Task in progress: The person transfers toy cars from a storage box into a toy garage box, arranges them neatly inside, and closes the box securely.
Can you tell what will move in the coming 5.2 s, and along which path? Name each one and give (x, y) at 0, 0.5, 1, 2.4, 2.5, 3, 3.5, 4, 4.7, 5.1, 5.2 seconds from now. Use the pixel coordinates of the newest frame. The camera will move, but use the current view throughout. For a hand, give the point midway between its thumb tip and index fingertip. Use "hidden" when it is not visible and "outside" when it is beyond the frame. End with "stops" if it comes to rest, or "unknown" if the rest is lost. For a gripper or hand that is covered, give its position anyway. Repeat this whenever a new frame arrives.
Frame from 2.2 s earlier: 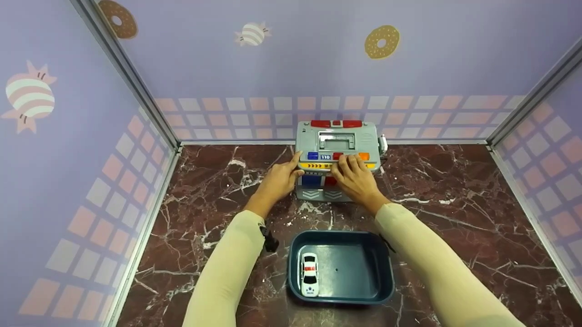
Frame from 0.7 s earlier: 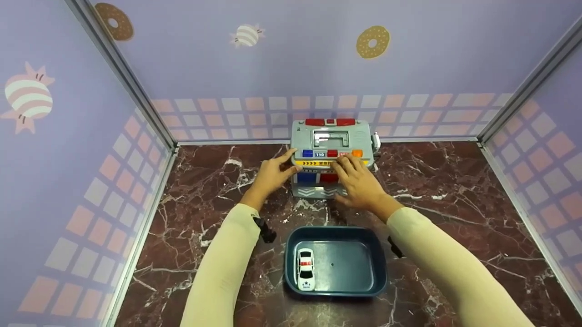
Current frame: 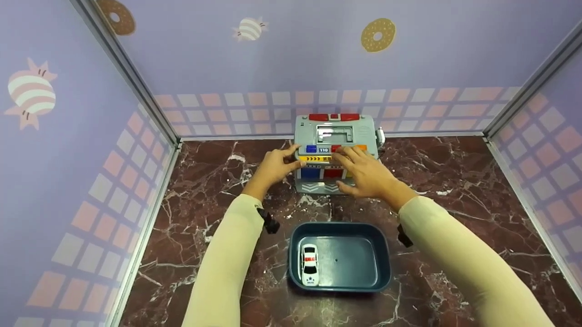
right hand: (330, 165) (320, 164) (311, 163) (314, 162) (314, 162) (313, 163) (314, 163) (319, 165) (343, 188) (346, 199) (346, 202)

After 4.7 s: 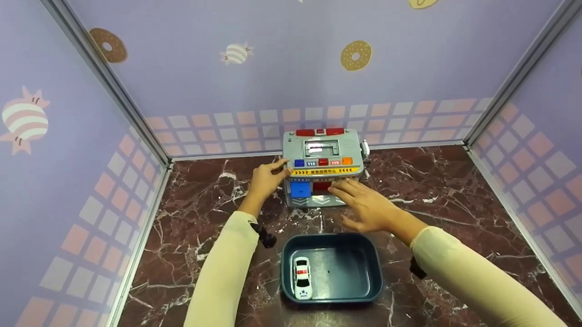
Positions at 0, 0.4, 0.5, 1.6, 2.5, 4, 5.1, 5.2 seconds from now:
white toy police car: (302, 277) (302, 277) (302, 277) (302, 277) (302, 277) (302, 273) (319, 237) (320, 234)
right hand: (331, 200) (335, 210) (335, 213) (311, 251) (298, 265) (295, 277) (313, 242) (314, 239)

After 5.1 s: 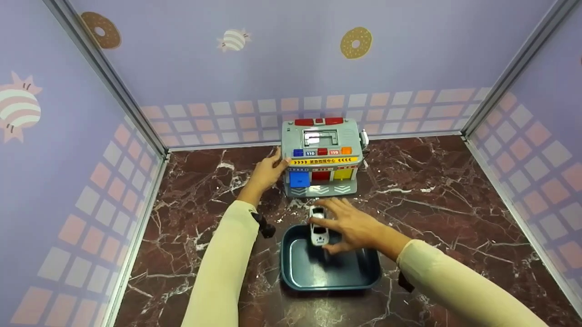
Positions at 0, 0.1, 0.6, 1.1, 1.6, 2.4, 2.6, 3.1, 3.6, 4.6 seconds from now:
white toy police car: (318, 226) (319, 223) (324, 204) (321, 199) (318, 199) (311, 204) (308, 205) (303, 205) (301, 203) (300, 198)
right hand: (313, 231) (314, 228) (318, 207) (315, 202) (312, 202) (305, 205) (303, 206) (298, 207) (295, 204) (295, 199)

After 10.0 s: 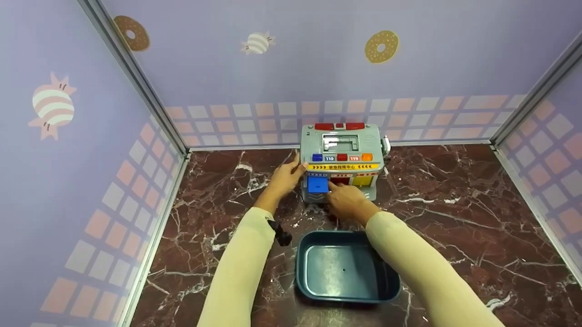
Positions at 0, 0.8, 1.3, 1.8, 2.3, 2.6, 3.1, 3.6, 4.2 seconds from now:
right hand: (325, 197) (320, 200) (327, 202) (332, 200) (333, 193) (332, 189) (329, 186) (326, 185) (323, 181)

